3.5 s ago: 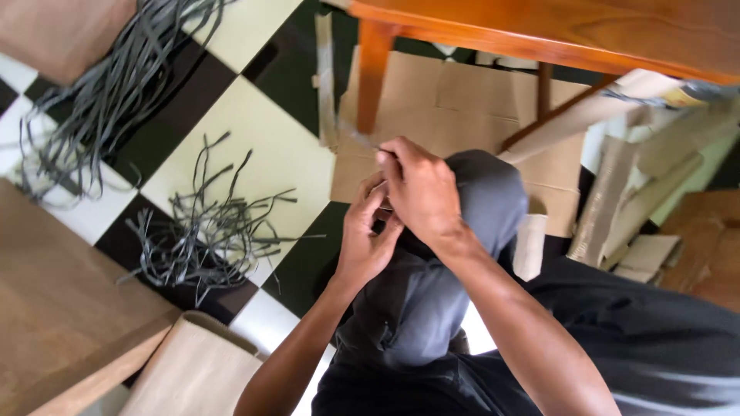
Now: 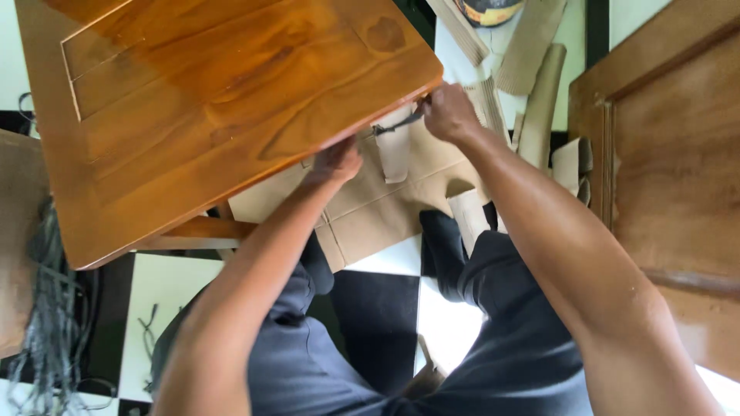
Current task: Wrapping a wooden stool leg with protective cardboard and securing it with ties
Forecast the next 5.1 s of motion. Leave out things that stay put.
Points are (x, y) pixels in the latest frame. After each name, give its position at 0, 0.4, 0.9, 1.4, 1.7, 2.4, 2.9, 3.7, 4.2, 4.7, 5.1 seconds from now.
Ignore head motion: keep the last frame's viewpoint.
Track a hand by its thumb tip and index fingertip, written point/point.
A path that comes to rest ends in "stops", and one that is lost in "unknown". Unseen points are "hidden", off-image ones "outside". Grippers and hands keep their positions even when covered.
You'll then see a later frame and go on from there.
gray plastic tie strip: hidden hidden (385, 140) (379, 155) (378, 151) (382, 144) (385, 148) (387, 143) (387, 142) (391, 140) (396, 138)
left hand: (327, 126)/(326, 143) (341, 121)/(329, 118) (365, 146)/(370, 144) (378, 170)/(381, 168) (384, 172)/(386, 174) (373, 153)/(381, 144) (382, 155)/(379, 152) (387, 143)/(390, 155) (397, 141)/(394, 151) (366, 140)/(374, 144) (356, 137)/(363, 141)
right hand: (427, 103)/(422, 105) (422, 113)/(417, 113) (414, 158)/(396, 148) (397, 153)/(390, 151) (390, 151)/(388, 148) (387, 157)/(383, 156) (389, 156)/(392, 156) (390, 154)/(391, 154) (393, 154)/(392, 157) (410, 141)/(410, 144) (420, 139)/(416, 146)

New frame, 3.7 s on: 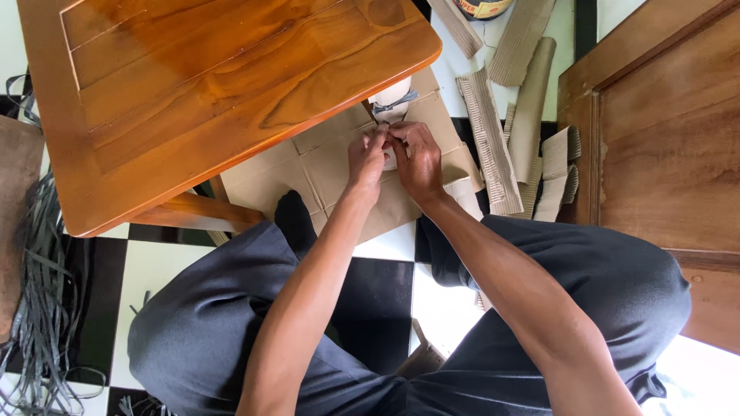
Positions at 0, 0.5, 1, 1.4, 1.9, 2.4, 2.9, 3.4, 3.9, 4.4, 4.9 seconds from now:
left hand: (385, 126)/(388, 138) (395, 124)/(392, 134) (363, 123)/(372, 128) (354, 121)/(361, 125) (351, 118)/(357, 125) (354, 116)/(360, 123) (387, 128)/(383, 127) stops
right hand: (388, 135)/(389, 135) (391, 135)/(390, 137) (408, 122)/(408, 126) (417, 122)/(414, 129) (413, 120)/(413, 117) (405, 124)/(405, 128) (405, 123)/(402, 129) (392, 135)/(387, 142) (391, 136)/(385, 142) (393, 133)/(391, 138) (398, 129)/(391, 132)

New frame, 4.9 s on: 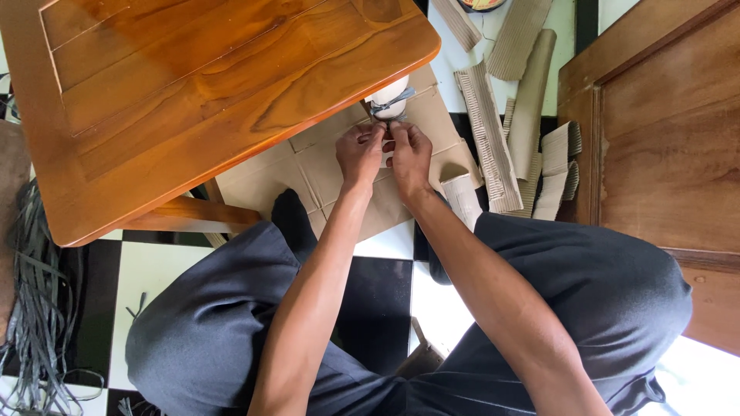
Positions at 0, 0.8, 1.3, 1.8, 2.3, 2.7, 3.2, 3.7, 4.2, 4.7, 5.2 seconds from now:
gray plastic tie strip: (387, 121) (386, 119) (387, 120) (387, 119) (389, 114) (398, 106) stops
gray plastic tie strip: hidden hidden hidden hidden hidden hidden hidden hidden hidden (140, 415) (206, 296)
left hand: (384, 124)/(381, 127) (386, 127)/(385, 122) (375, 122)/(376, 122) (374, 121)/(372, 120) (377, 120)/(371, 114) (390, 178)/(387, 162) outside (229, 366)/(217, 361) (205, 390)/(201, 390) (145, 412)/(139, 410) (265, 363)/(247, 367)
right hand: (395, 126)/(388, 130) (393, 121)/(389, 131) (398, 120)/(393, 129) (402, 120)/(396, 127) (408, 112)/(405, 117) (419, 93)/(418, 89) outside/(177, 408) outside (190, 404)/(200, 398) outside (255, 333)/(250, 313)

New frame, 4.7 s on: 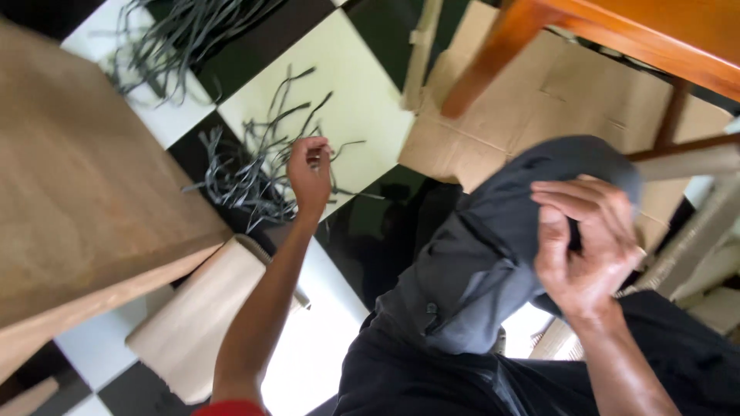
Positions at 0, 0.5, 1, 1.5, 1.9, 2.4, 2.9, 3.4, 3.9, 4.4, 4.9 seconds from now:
gray plastic tie strip: (323, 148) outside (655, 236) (713, 188) (719, 162) (706, 164) (695, 178) (707, 174) (721, 175) (706, 174) (709, 174)
left hand: (328, 150)/(327, 144) (713, 236)/outside (710, 219)/(716, 217) (676, 144)/(680, 141) (692, 142)/(683, 143) (672, 167)/(674, 174) (658, 183)/(657, 186) (677, 198)/(672, 199) (698, 184)/(692, 186) (672, 173)/(685, 169) (685, 173)/(670, 175)
right hand: (543, 202)/(539, 195) outside (712, 249)/(712, 246) (737, 173)/outside outside (720, 207)/(736, 190) (731, 191)/(733, 184) (723, 184)/(726, 179) (720, 184)/(723, 178) (723, 183)/(728, 184) (734, 183)/(736, 186)

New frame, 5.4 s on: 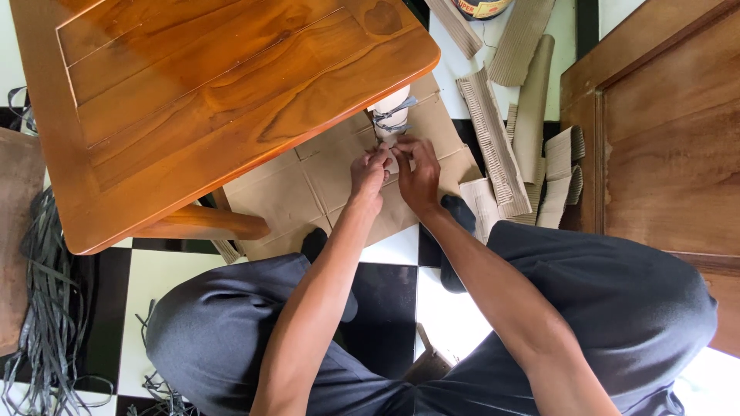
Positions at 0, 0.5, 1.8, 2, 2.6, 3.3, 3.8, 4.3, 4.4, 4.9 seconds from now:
left hand: (386, 144)/(386, 151) (368, 140)/(370, 142) (375, 141)/(373, 143) (369, 140)/(372, 143) (383, 142)/(379, 141) (391, 149)/(388, 151) (388, 147)/(387, 153) (389, 147)/(384, 156) (390, 147)/(383, 155) (389, 145)/(386, 149)
right hand: (393, 145)/(395, 150) (410, 138)/(413, 143) (402, 145)/(402, 147) (404, 143)/(402, 147) (406, 138)/(401, 145) (400, 148)/(392, 153) (396, 153)/(390, 159) (392, 155)/(390, 160) (393, 154)/(392, 160) (396, 147)/(392, 146)

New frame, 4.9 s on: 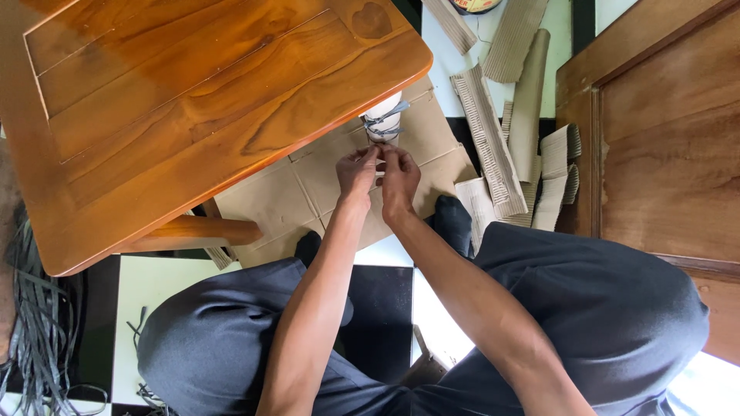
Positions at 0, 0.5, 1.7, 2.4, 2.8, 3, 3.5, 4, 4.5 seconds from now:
left hand: (380, 147)/(377, 151) (384, 152)/(381, 154) (371, 153)/(370, 151) (369, 151)/(368, 149) (371, 152)/(368, 148) (374, 166)/(369, 154) (383, 303)/(374, 281) outside (236, 373)/(220, 365)
right hand: (386, 149)/(382, 148) (389, 147)/(383, 150) (395, 146)/(390, 155) (396, 146)/(391, 155) (403, 146)/(396, 153) (398, 158)/(398, 165) (342, 208)/(340, 210) outside outside

